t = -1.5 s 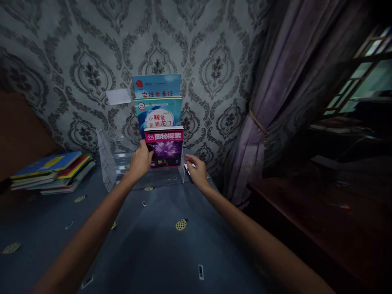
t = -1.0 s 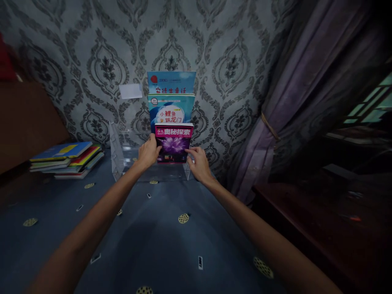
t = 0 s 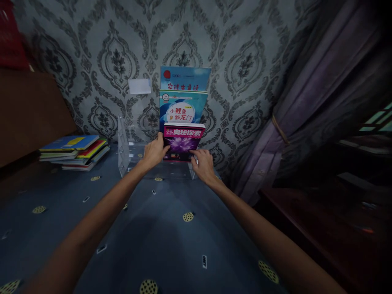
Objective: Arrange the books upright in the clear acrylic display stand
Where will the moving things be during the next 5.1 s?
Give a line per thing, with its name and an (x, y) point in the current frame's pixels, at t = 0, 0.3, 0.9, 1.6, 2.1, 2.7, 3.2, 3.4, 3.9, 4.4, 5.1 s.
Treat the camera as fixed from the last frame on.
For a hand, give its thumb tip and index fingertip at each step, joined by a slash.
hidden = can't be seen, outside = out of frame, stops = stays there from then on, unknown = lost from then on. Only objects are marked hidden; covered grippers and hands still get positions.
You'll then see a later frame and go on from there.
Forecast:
blue book with yellow heart cover: (71, 143) (71, 143) (71, 143) (71, 144) (71, 151) (73, 163) (76, 178) (79, 185) (87, 198) (119, 211) (135, 218)
left hand: (167, 146)/(163, 138) (168, 147)/(164, 140) (90, 150)/(91, 145) (80, 151)/(81, 148) (76, 163)/(79, 155) (77, 182)/(82, 169) (79, 195)/(86, 182) (83, 200)/(90, 189) (93, 216)/(102, 203) (131, 229)/(137, 214) (153, 234)/(153, 222)
right hand: (191, 157)/(187, 151) (192, 157)/(188, 152) (175, 195)/(169, 192) (170, 203)/(163, 203) (169, 203)/(163, 203) (169, 204)/(164, 204) (169, 205)/(163, 205) (170, 205)/(163, 206) (170, 206)/(162, 207) (170, 206)/(162, 206) (164, 211)/(160, 201)

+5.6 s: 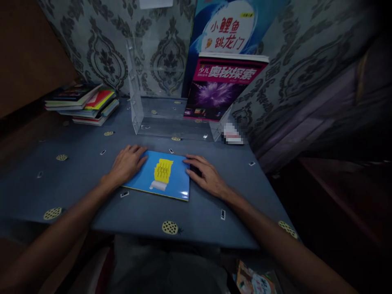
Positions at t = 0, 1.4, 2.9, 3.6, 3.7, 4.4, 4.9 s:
blue book with yellow heart cover: (157, 174) (160, 174) (160, 170) (166, 171) (169, 171) (163, 168) (165, 168)
left hand: (146, 156)/(147, 149) (148, 158)/(149, 154) (158, 184)/(164, 177) (159, 180)/(166, 179) (157, 178)/(166, 176) (168, 137)/(157, 147) (162, 147)/(158, 153)
right hand: (187, 170)/(181, 162) (183, 167)/(181, 156) (189, 164)/(178, 161) (181, 174)/(178, 167) (182, 176)/(179, 167) (191, 166)/(180, 167) (190, 158)/(192, 154)

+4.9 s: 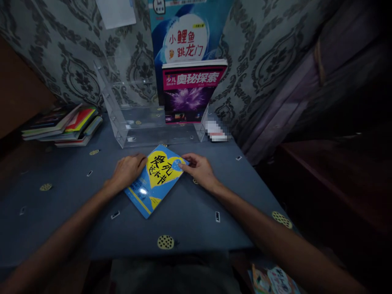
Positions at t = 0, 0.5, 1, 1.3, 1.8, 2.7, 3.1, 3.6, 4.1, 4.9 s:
left hand: (147, 158)/(145, 165) (154, 163)/(159, 159) (153, 162)/(159, 155) (151, 159)/(159, 155) (148, 153)/(155, 149) (143, 148)/(155, 152) (148, 155)/(154, 151) (171, 197)/(172, 175) (164, 186)/(167, 173) (175, 178)/(169, 169)
right hand: (177, 164)/(178, 159) (161, 166)/(152, 157) (172, 167)/(166, 156) (162, 206)/(156, 178) (133, 240)/(124, 207) (133, 195)/(129, 177) (158, 164)/(152, 156) (176, 152)/(169, 150) (185, 159)/(179, 158) (186, 160)/(182, 159)

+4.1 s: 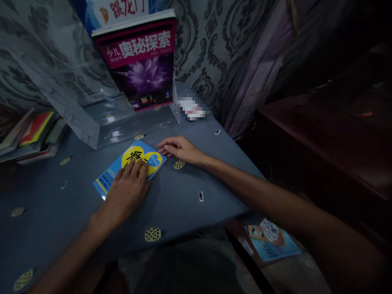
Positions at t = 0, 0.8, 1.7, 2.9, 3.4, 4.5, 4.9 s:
left hand: (146, 179)/(147, 165) (155, 169)/(148, 160) (152, 168)/(149, 161) (116, 219)/(118, 189) (130, 206)/(133, 190) (132, 202)/(138, 191) (133, 203)/(137, 193)
right hand: (163, 147)/(156, 147) (163, 147)/(158, 147) (164, 143)/(157, 144) (160, 155)/(154, 154) (147, 165)/(139, 165) (137, 194)/(131, 197) (139, 200)/(133, 204)

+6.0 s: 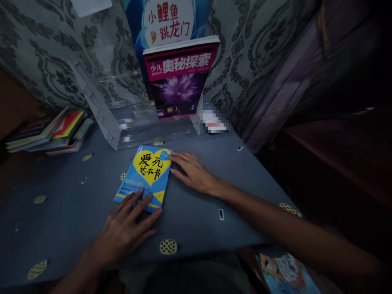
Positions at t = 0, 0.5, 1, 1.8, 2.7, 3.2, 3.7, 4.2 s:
blue book with yellow heart cover: (146, 177) (145, 177) (145, 177) (146, 179) (148, 182) (155, 174) (174, 136) (180, 127)
left hand: (149, 222)/(160, 210) (151, 223)/(160, 211) (156, 223)/(159, 211) (138, 164)/(135, 153) (142, 167)/(140, 155) (148, 161)/(144, 148) (164, 125)/(158, 116) (169, 119)/(160, 108)
right hand: (171, 170)/(166, 160) (169, 170)/(167, 157) (163, 178)/(167, 158) (164, 178)/(167, 158) (165, 178)/(174, 148) (171, 166)/(170, 163) (190, 127)/(189, 127) (195, 120)/(191, 118)

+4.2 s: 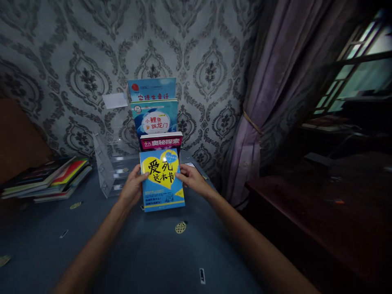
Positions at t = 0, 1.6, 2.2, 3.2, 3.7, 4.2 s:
blue book with yellow heart cover: (162, 180) (165, 202) (166, 191) (163, 191) (162, 176) (163, 162)
left hand: (154, 174)/(149, 165) (160, 205)/(159, 206) (161, 202)/(160, 188) (155, 204)/(159, 194) (154, 186)/(154, 177) (155, 170)/(152, 161)
right hand: (172, 175)/(171, 173) (175, 201)/(170, 200) (172, 200)/(175, 204) (174, 197)/(172, 189) (171, 181)/(170, 176) (170, 164)/(170, 162)

